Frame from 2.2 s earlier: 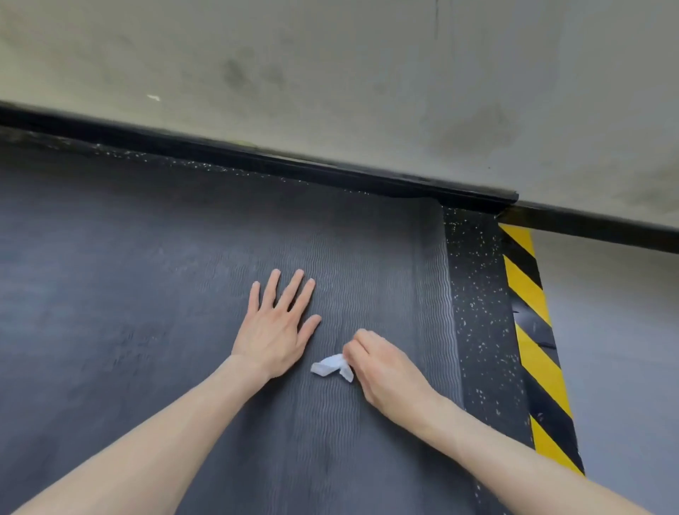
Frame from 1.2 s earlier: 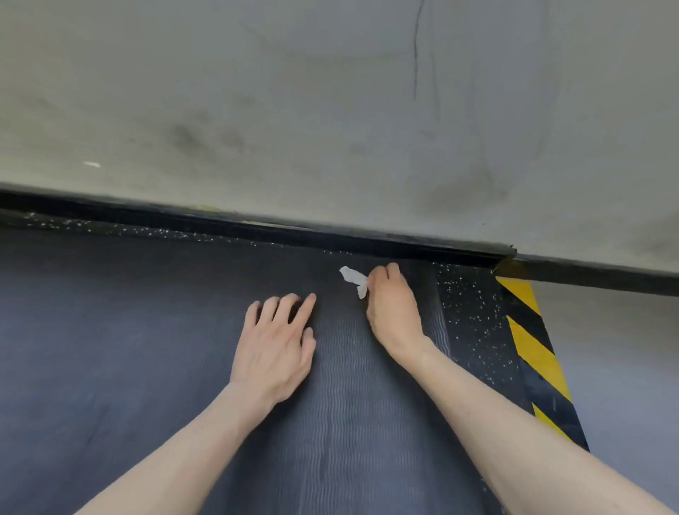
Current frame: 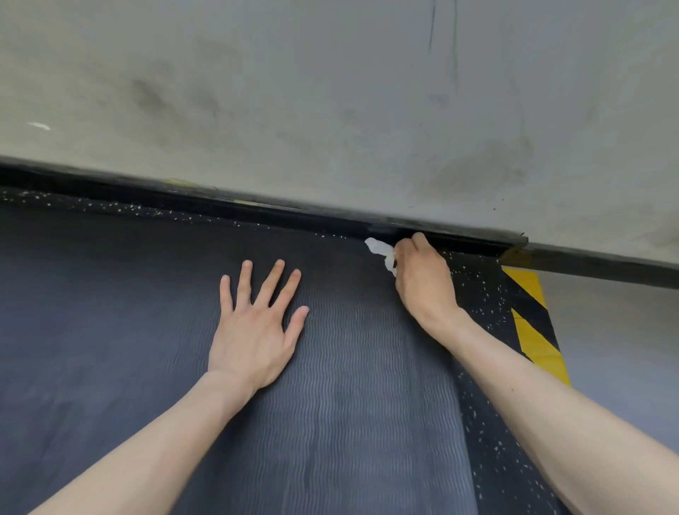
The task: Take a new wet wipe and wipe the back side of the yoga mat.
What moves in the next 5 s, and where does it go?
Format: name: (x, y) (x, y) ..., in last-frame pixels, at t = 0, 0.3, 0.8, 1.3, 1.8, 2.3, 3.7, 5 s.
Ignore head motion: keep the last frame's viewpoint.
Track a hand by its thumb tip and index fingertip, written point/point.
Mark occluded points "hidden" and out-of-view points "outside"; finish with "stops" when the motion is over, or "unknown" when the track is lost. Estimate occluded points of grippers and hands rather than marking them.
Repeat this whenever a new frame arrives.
white wet wipe: (382, 252) (328, 332) (344, 343) (381, 302) (391, 319) (339, 444) (407, 429) outside
left hand: (302, 306)/(293, 269) (303, 308)/(292, 272) (315, 332)/(308, 297) (325, 370)/(323, 320) (314, 433)/(311, 372) (311, 439)/(307, 375) outside/(294, 461) outside
right hand: (407, 268)/(404, 267) (350, 338)/(351, 343) (370, 347)/(369, 354) (408, 321)/(404, 316) (418, 335)/(415, 330) (374, 463)/(368, 464) (444, 451)/(439, 462) outside

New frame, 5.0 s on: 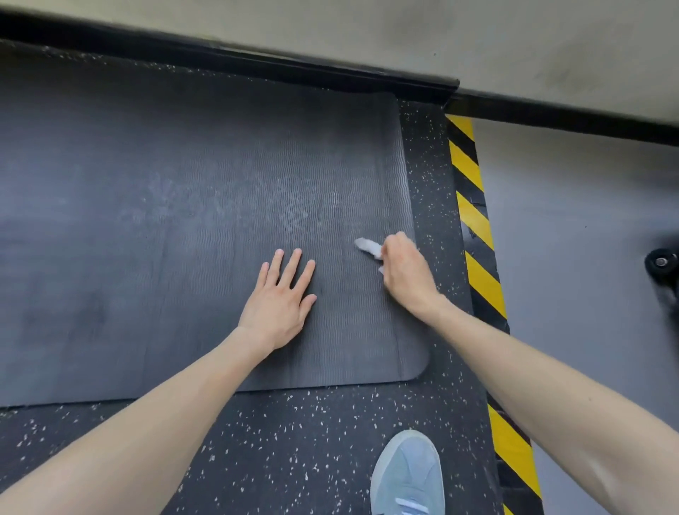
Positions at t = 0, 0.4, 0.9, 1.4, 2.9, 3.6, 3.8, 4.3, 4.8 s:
white wet wipe: (370, 248) (319, 348) (321, 372) (351, 341) (393, 330) (386, 274) (383, 265) (382, 223) (379, 185)
left hand: (312, 292)/(308, 257) (311, 294)/(307, 259) (313, 291)/(309, 256) (313, 291)/(309, 256) (392, 269)/(408, 249) (380, 253)/(387, 228) (367, 247)/(364, 214) (387, 247)/(364, 224) (385, 212)/(363, 205)
right hand: (386, 265)/(388, 259) (339, 349)/(342, 352) (352, 374)/(348, 380) (376, 346)/(374, 354) (414, 330)/(409, 328) (402, 280)/(396, 275) (405, 268)/(396, 262) (400, 227)/(394, 220) (395, 194)/(391, 183)

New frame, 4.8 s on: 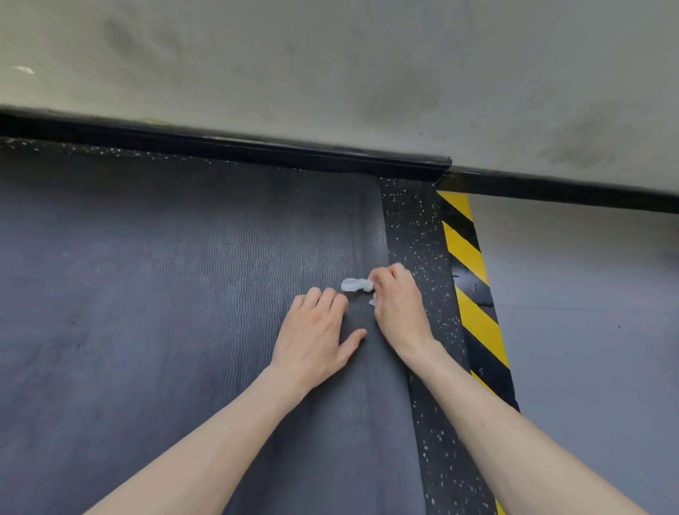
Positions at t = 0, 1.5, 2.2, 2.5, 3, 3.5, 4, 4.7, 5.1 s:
white wet wipe: (359, 286) (353, 181) (276, 209) outside outside hidden hidden hidden hidden
left hand: (364, 330)/(337, 317) (359, 255)/(336, 200) (286, 199)/(281, 208) outside outside unknown
right hand: (380, 297)/(373, 285) (372, 187)/(367, 182) (271, 208)/(270, 212) outside outside unknown

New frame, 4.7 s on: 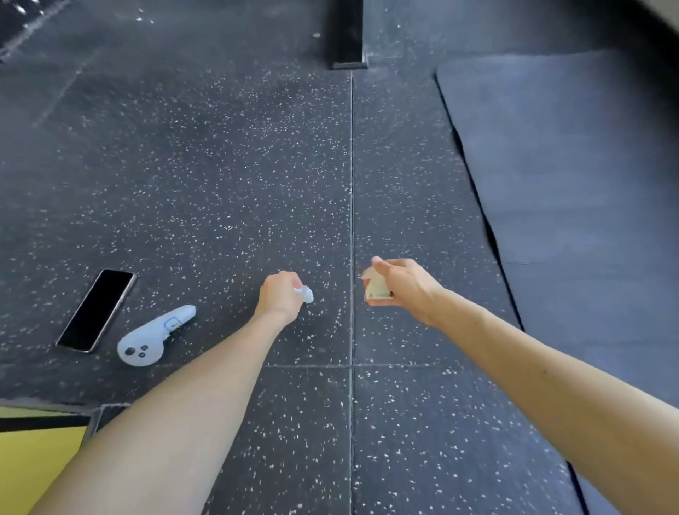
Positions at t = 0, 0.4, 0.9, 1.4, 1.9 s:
white wet wipe: (377, 285) (550, 269) hidden hidden hidden
crumpled white wet wipe: (303, 294) (585, 254) hidden hidden hidden
left hand: (294, 295)/(298, 299) (542, 248)/(543, 249) unknown
right hand: (374, 262)/(363, 279) (552, 258)/(538, 248) unknown

